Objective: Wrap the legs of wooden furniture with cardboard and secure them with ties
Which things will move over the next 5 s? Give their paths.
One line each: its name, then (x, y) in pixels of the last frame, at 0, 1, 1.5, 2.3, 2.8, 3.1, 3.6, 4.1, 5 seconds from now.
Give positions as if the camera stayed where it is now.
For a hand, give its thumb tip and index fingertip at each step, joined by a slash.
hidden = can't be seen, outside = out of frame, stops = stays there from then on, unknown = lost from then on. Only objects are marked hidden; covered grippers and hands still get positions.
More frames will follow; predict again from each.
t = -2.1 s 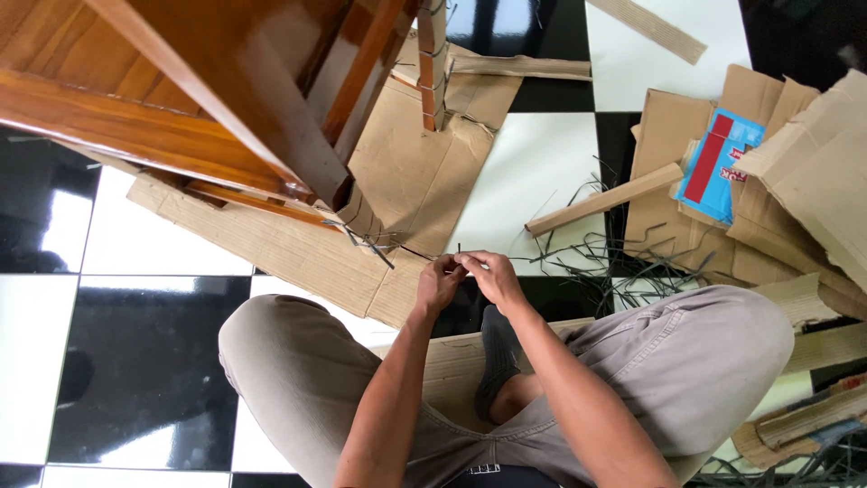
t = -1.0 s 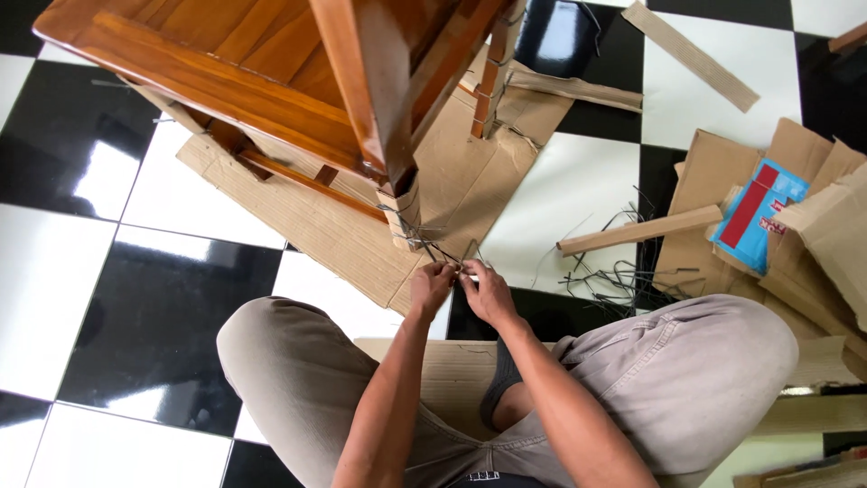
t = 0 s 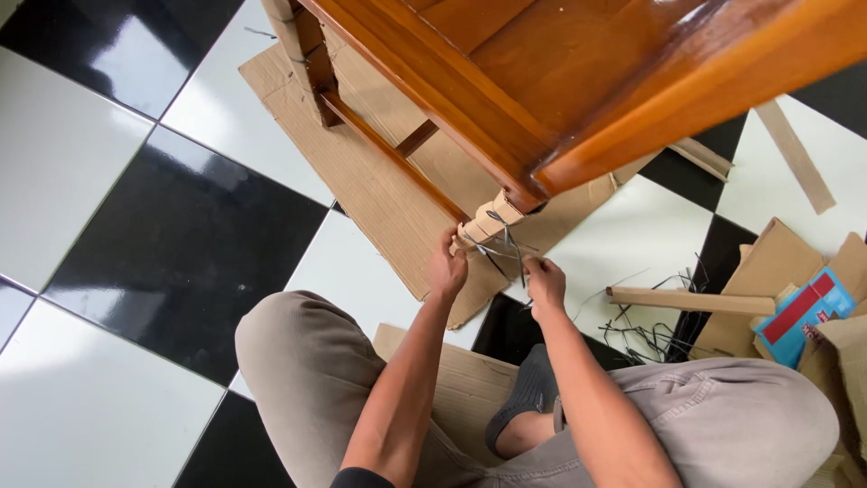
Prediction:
thin black plastic tie: (490, 248) (481, 249) (468, 255) (471, 262) (472, 265) (475, 261) (470, 260) stops
left hand: (458, 254)/(454, 228) (468, 253)/(483, 244) (455, 259)/(453, 258) (473, 262)/(469, 263) (475, 270)/(471, 269) (475, 274)/(472, 270) (470, 277)/(472, 273) (467, 269)/(467, 268) (462, 264)/(469, 254)
right hand: (525, 259)/(525, 269) (530, 214)/(527, 217) (523, 250)/(519, 250) (476, 282)/(477, 287) (472, 287)/(471, 288) (482, 266)/(480, 259) (478, 260)/(470, 253) (484, 271)/(467, 259) (473, 263)/(473, 262)

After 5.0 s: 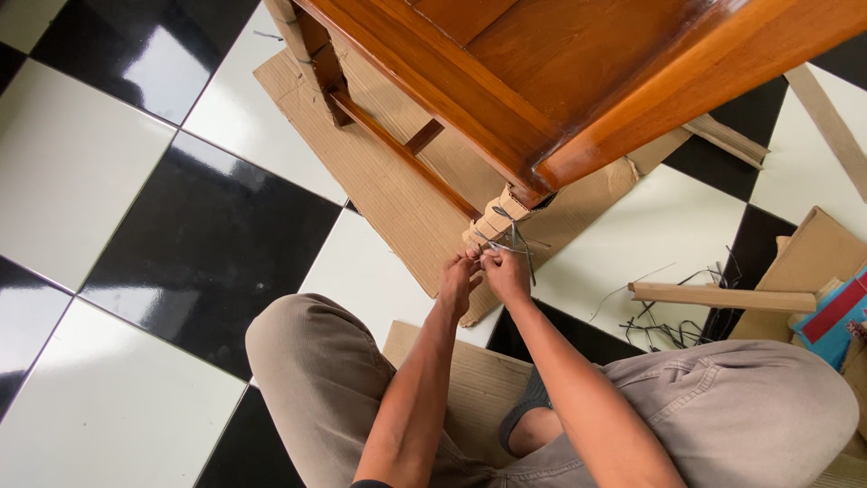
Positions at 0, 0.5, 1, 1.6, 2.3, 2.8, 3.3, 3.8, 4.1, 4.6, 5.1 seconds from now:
left hand: (473, 261)/(479, 251) (480, 267)/(479, 256) (464, 252)/(461, 256) (459, 249)/(458, 254) (492, 262)/(492, 267) (484, 268)/(485, 267) (478, 267)/(480, 262) (464, 244)/(478, 249) (483, 254)/(483, 257) stops
right hand: (484, 260)/(484, 258) (488, 263)/(480, 257) (503, 250)/(503, 250) (518, 254)/(519, 260) (490, 272)/(488, 273) (486, 254)/(489, 256) (496, 255)/(486, 249) (493, 256)/(487, 250) (491, 258)/(486, 253) (487, 261)/(491, 259) (487, 258)/(483, 253)

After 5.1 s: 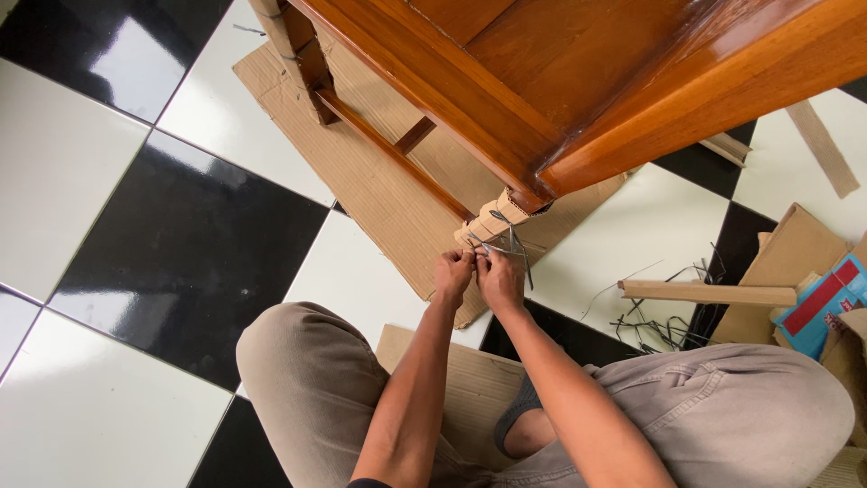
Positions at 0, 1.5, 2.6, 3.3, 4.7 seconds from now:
left hand: (470, 255)/(476, 259) (449, 248)/(452, 247) (458, 256)/(459, 256) (444, 159)/(443, 142) outside/(366, 17)
right hand: (480, 259)/(476, 254) (479, 268)/(481, 268) (488, 294)/(487, 296) (603, 157)/(612, 134) (481, 124)/(624, 66)

